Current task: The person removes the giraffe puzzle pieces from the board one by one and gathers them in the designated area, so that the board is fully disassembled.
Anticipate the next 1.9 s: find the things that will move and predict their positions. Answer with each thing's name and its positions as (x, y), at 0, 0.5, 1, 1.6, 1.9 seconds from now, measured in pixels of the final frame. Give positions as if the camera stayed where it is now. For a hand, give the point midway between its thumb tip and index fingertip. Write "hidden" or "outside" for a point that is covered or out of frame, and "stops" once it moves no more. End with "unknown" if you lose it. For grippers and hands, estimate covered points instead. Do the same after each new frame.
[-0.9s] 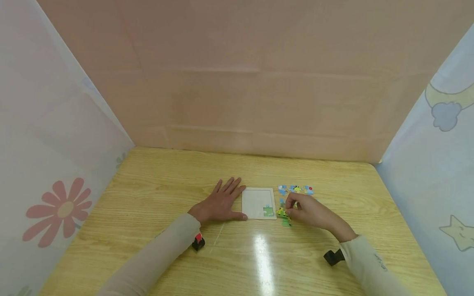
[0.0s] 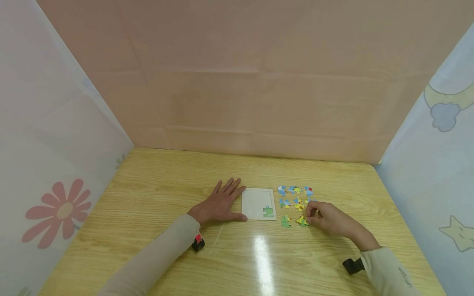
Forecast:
right hand: (312, 223) (311, 216) (294, 213) (272, 213) (268, 216)

